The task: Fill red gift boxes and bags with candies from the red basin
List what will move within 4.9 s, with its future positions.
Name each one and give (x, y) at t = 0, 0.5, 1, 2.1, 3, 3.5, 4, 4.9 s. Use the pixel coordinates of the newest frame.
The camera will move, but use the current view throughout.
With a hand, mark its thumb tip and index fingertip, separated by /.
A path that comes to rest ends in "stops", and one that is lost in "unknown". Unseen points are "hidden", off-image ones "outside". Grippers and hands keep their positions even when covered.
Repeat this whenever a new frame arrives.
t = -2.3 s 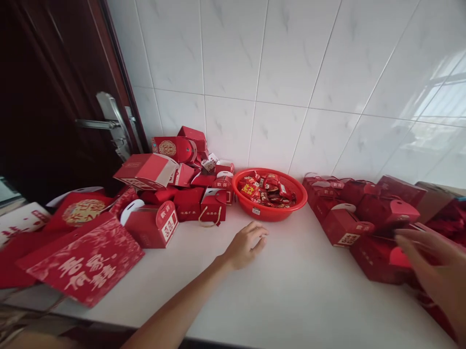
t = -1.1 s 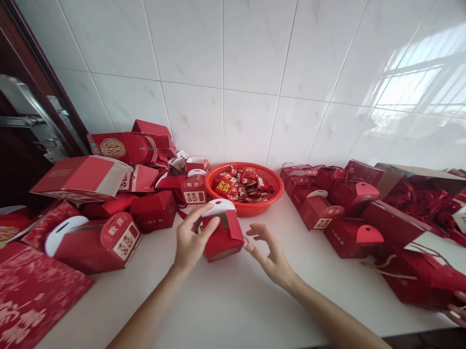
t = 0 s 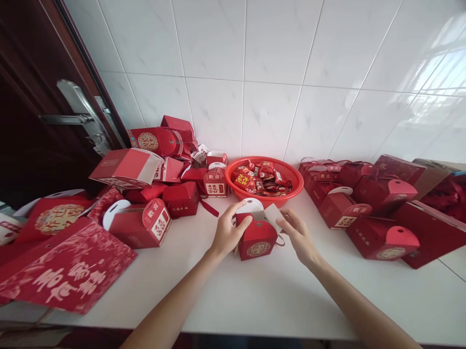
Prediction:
red and gold snack packet: hidden hidden (269, 175) (234, 202) stops
handful of wrapped candies: hidden hidden hidden hidden hidden hidden (268, 180) (267, 170)
left hand: (249, 216)/(248, 203) (244, 212)/(249, 208) (240, 209)/(245, 209) (231, 200)/(233, 200) (230, 201)/(232, 199) (231, 204)/(233, 202) (229, 203)/(230, 201) (229, 202)/(231, 199)
right hand: (276, 217)/(273, 216) (273, 179)/(270, 179) (272, 174)/(273, 174) (279, 180)/(276, 176) unknown

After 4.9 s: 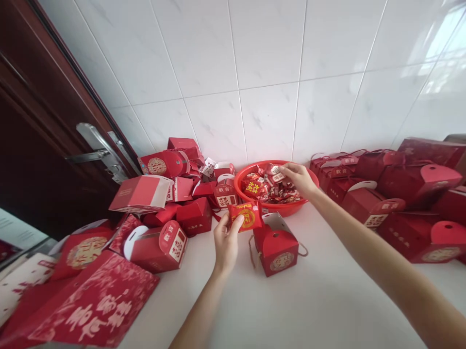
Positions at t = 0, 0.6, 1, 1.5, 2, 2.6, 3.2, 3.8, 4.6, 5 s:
small red gift box with gold emblem and rope handles: (277, 246) (277, 246) (277, 246) (277, 246) (279, 246) (283, 243) (281, 242) (267, 246) (269, 240) (268, 241)
red and gold snack packet: (245, 216) (242, 214) (240, 213) (243, 213) (270, 202) (272, 214) (282, 208) (262, 233) hidden hidden
handful of wrapped candies: (277, 174) (257, 211) (266, 206) (271, 211) hidden hidden hidden hidden hidden hidden
left hand: (242, 215)/(243, 211) (248, 216)/(249, 208) (238, 213)/(239, 207) (239, 214)/(239, 206) (271, 236)/(270, 220) (276, 252)/(285, 257) (287, 252)/(288, 245) (255, 230)/(260, 225) (272, 238)/(271, 219) (263, 226)/(261, 211)
right hand: (276, 167)/(278, 176) (261, 199)/(265, 207) (272, 201)/(271, 207) (271, 208)/(278, 213) (274, 203)/(280, 203) (275, 207)/(280, 206) (288, 207)/(291, 204) (270, 221)/(266, 213) (276, 234)/(257, 217) (270, 222)/(255, 214)

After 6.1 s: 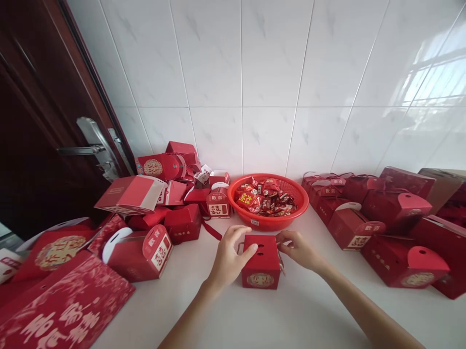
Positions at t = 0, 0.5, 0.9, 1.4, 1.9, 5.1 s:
small red gift box with gold emblem and rope handles: (261, 263) (264, 262) (267, 264) (262, 275) (274, 274) hidden
left hand: (253, 243)/(252, 231) (257, 242)/(251, 239) (237, 235)/(240, 220) (256, 249)/(254, 227) (260, 247)/(261, 239) unknown
right hand: (276, 247)/(273, 248) (290, 242)/(285, 237) (287, 237)/(282, 231) (247, 255)/(260, 256) (263, 233)/(270, 237) (292, 272)/(286, 270)

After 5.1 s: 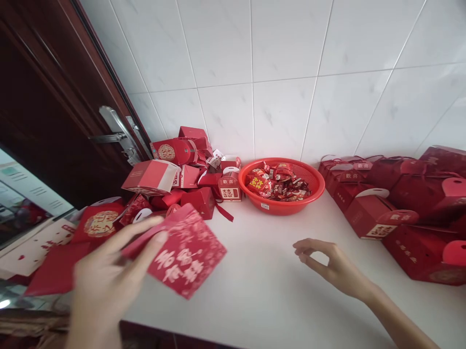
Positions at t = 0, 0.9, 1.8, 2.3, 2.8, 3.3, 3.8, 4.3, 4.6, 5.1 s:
red floral gift bag with calligraphy: hidden (275, 242) (258, 245) (258, 244) (259, 248) stops
red and gold snack packet: hidden hidden hidden hidden hidden hidden hidden hidden (275, 183) (271, 174)
right hand: (299, 254)/(293, 252) (294, 241)/(288, 244) (282, 198)/(286, 189) (285, 201)/(277, 192) (274, 180)/(273, 175) (273, 185)/(273, 181) (279, 191)/(274, 187) unknown

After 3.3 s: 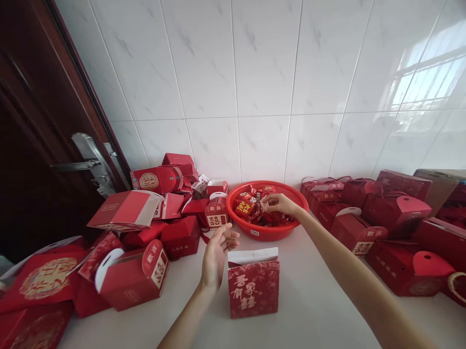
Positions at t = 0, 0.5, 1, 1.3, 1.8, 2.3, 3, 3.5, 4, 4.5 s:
red and gold snack packet: hidden hidden hidden (264, 208) (260, 199) (229, 229) (231, 231) (234, 233) stops
left hand: (222, 230)/(230, 227) (224, 231)/(233, 229) (225, 232)/(233, 230) (226, 232)/(233, 230) (238, 235)/(240, 232) (229, 230)/(229, 224) (231, 232)/(229, 225) stops

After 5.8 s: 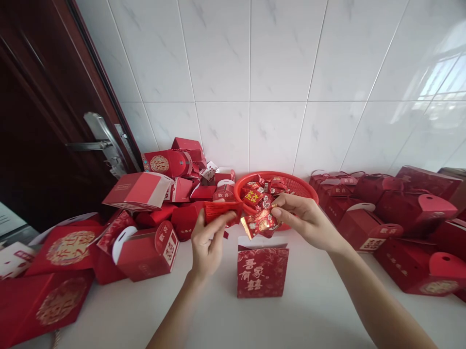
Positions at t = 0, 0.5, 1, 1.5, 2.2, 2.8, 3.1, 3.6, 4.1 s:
red and gold snack packet: (223, 212) (245, 215) (248, 218) (249, 217) (253, 219) (267, 231) (255, 235) (258, 246) hidden
handful of wrapped candies: (260, 222) (262, 227) (262, 231) (259, 237) hidden hidden hidden hidden hidden
left hand: (227, 219)/(225, 207) (251, 237)/(251, 234) (254, 249)/(262, 234) (255, 252)/(259, 228) (258, 257)/(262, 234) (261, 254)/(265, 228) (259, 254)/(260, 219) (259, 254)/(262, 230) (259, 254)/(262, 232)
right hand: (274, 209)/(276, 220) (272, 213)/(277, 223) (270, 219)/(276, 228) (268, 223)/(271, 232) (263, 222)/(260, 222) (276, 225)/(272, 227) (268, 230)/(259, 232) (274, 236)/(268, 244) (274, 245)/(269, 257)

